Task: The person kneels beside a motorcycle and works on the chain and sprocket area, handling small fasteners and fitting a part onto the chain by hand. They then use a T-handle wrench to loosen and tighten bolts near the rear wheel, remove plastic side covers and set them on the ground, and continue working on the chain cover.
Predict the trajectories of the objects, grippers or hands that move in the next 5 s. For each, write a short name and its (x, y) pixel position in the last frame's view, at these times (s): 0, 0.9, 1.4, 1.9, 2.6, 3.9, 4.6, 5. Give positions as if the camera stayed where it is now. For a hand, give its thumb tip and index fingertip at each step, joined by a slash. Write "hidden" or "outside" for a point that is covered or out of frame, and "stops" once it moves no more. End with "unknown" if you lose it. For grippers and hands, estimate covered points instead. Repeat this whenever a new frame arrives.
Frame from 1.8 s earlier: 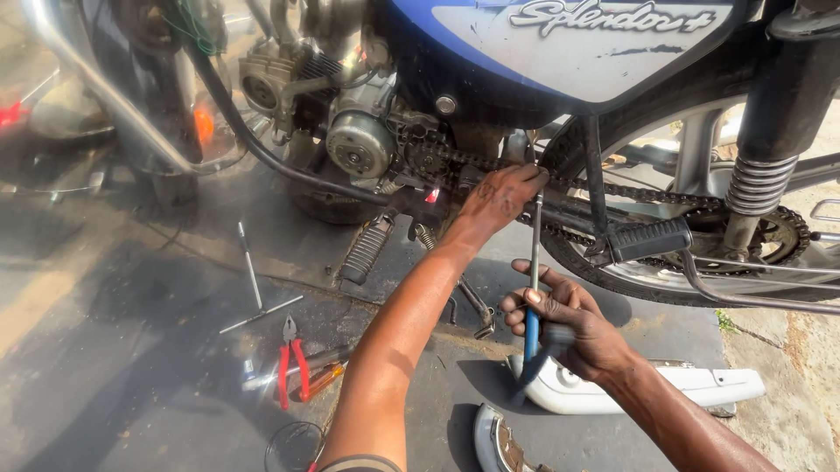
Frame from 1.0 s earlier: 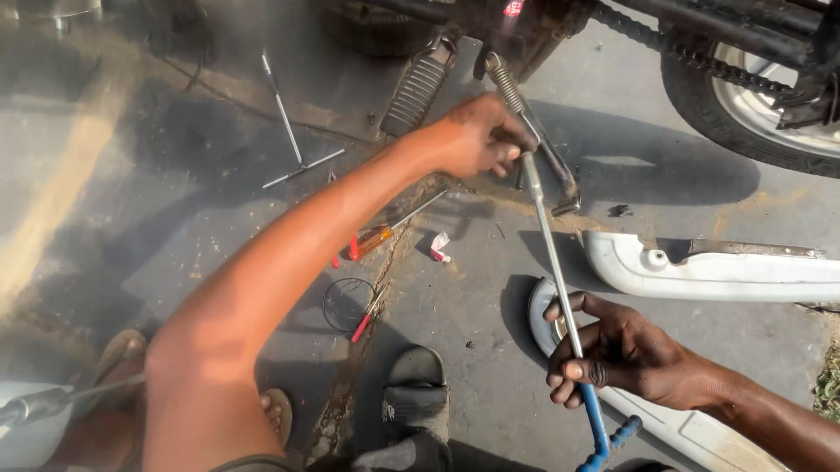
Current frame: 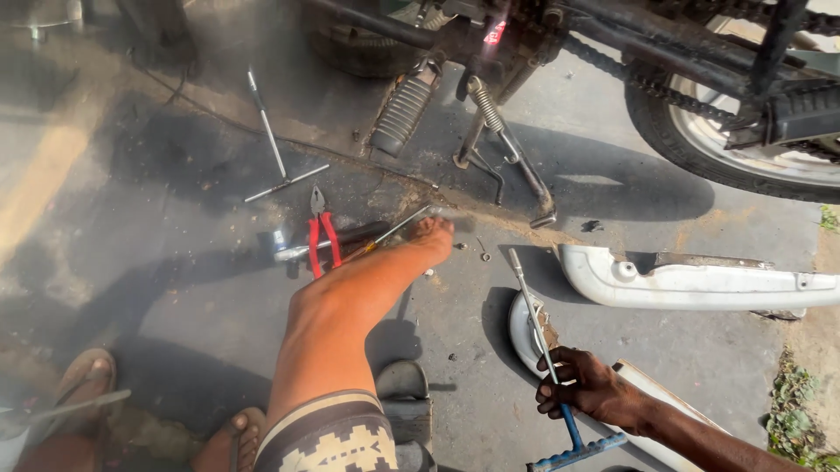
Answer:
blue T-handle socket wrench: (547, 363) (576, 213) (584, 205) (579, 204) (585, 204) (644, 334) (784, 310) (779, 303)
small red and white wrapper: (444, 214) hidden hidden hidden hidden hidden (382, 258) (382, 258)
small metal bolt: hidden hidden hidden hidden hidden (437, 278) (454, 306) (454, 306)
left hand: (450, 223)/(439, 221) (621, 85)/(615, 86) (623, 87)/(596, 72) (623, 89)/(593, 71) (623, 64)/(619, 76) (455, 274)/(446, 271) (812, 198)/(810, 194) (817, 190)/(806, 171)
right hand: (540, 387)/(542, 369) (579, 224)/(561, 197) (583, 230)/(556, 201) (567, 230)/(558, 224) (577, 233)/(557, 208) (640, 388)/(630, 363) (777, 326)/(749, 307) (775, 323)/(747, 300)

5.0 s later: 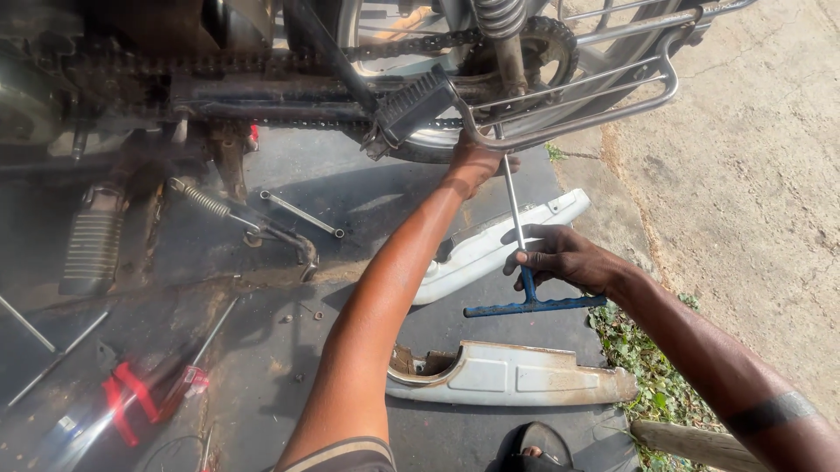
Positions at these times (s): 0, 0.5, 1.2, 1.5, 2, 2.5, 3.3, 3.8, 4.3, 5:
blue T-handle socket wrench: (520, 239) (513, 239) (513, 237) (515, 255) (468, 344) (445, 313) (577, 224) (597, 219) (592, 201) (579, 201)
left hand: (511, 139)/(502, 126) (513, 151)/(503, 133) (503, 121)/(498, 125) (504, 131)/(505, 141) (335, 308)/(333, 290) (316, 339)/(322, 321) (571, 160)/(566, 158) (583, 152)/(578, 157) (619, 202)/(609, 231) (594, 189)/(593, 208)
right hand: (519, 258)/(506, 245) (506, 267)/(503, 262) (508, 263)/(506, 250) (508, 289)/(508, 269) (499, 368)/(479, 360) (465, 361)/(456, 347) (670, 293)/(587, 242) (634, 264)/(607, 239) (595, 266)/(619, 223) (548, 341)/(557, 313)

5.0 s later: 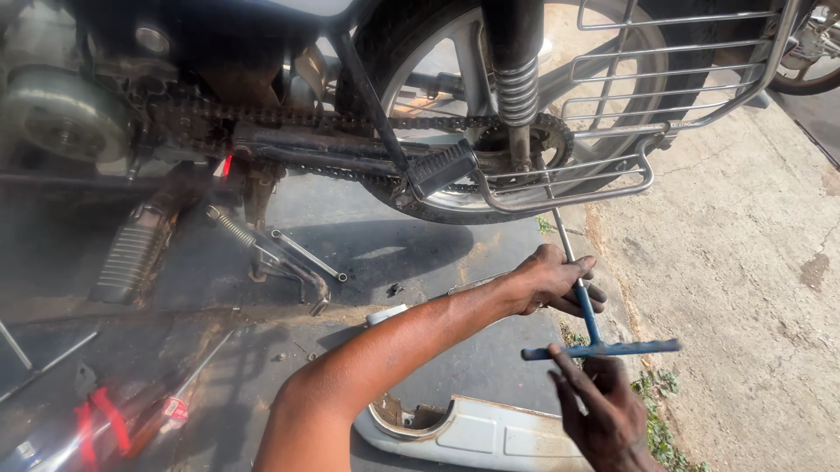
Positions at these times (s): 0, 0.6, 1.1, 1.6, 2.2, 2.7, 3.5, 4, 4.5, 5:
blue T-handle socket wrench: (575, 269) (587, 265) (581, 271) (571, 283) (520, 375) (392, 461) (340, 471) (340, 471) (340, 471) hidden
narrow silver upper chain cover: (453, 296) (453, 296) (453, 296) (453, 296) (453, 296) (453, 296) (390, 293) (456, 280) (604, 232) (721, 217)
left hand: (587, 260)/(585, 277) (600, 228)/(608, 252) (561, 190)/(583, 208) (534, 163)/(528, 161) (497, 238)/(496, 241) (276, 382)/(280, 372) (403, 320)/(393, 312) (407, 315)/(395, 306) (497, 276)/(484, 265) (564, 106)/(554, 95)
right hand: (546, 394)/(554, 369) (588, 385)/(586, 360) (593, 353)/(593, 340) (599, 367)/(578, 323) outside/(515, 396) outside (430, 429)/(420, 410) (481, 330)/(462, 277) (508, 297)/(533, 257) (651, 229)/(737, 231)

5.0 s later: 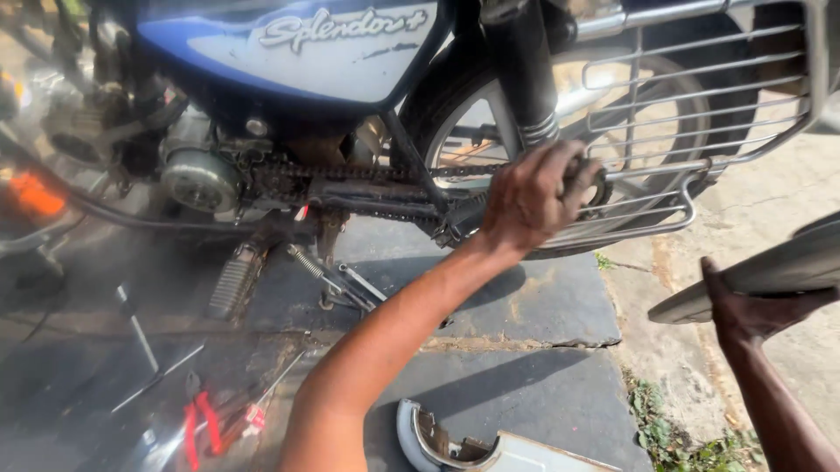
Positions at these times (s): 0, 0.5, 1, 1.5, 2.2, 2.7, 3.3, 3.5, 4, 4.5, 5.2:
narrow silver upper chain cover: (781, 273) (783, 280) (764, 234) (761, 166) (714, 149) (735, 148) (719, 139) (708, 141) (693, 132) (640, 148) (631, 130)
left hand: (592, 170)/(584, 159) (526, 185)/(517, 172) (536, 153)/(528, 153) (543, 139)/(543, 124) (545, 133)/(548, 124) (542, 132)/(536, 131) (554, 142)/(547, 115) (555, 147)/(559, 121) (551, 120)/(539, 131) (502, 156)/(472, 145) (475, 118)/(445, 118)
right hand: (715, 275)/(820, 284) (821, 253)/(809, 271) (793, 225)/(755, 233) (757, 175)/(700, 189) (714, 188)/(684, 185) (717, 189)/(684, 184) (735, 197)/(696, 188) (737, 202)/(694, 189) (706, 200)/(667, 194) (695, 183)/(684, 180) (649, 189)/(647, 182)

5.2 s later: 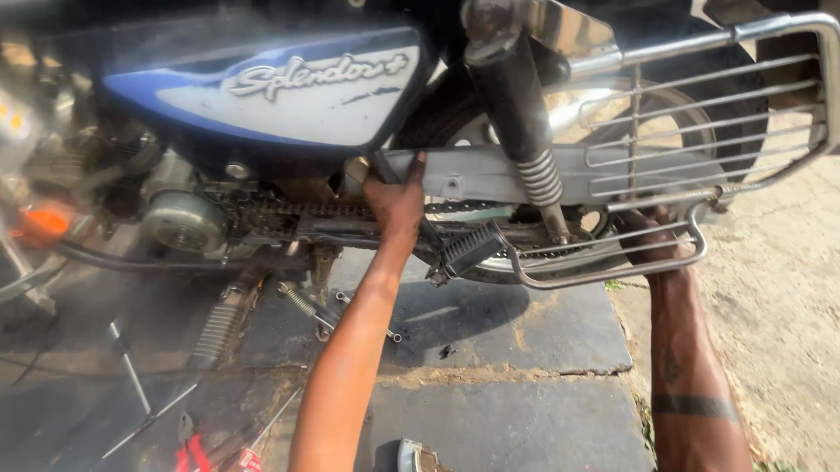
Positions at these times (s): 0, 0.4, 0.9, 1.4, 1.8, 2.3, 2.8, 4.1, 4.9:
narrow silver upper chain cover: (564, 174) (558, 165) (524, 165) (514, 163) (502, 181) (490, 179) (494, 185) (477, 178) (483, 175)
left hand: (422, 155)/(395, 156) (418, 144)/(389, 146) (353, 170)/(360, 163) (352, 188)/(343, 170) (326, 202)/(316, 183) (373, 211)/(366, 163) (387, 213)/(383, 156) (371, 208)/(365, 158) (380, 201)/(393, 163)
right hand: (629, 204)/(627, 194) (769, 221)/(729, 220) unknown

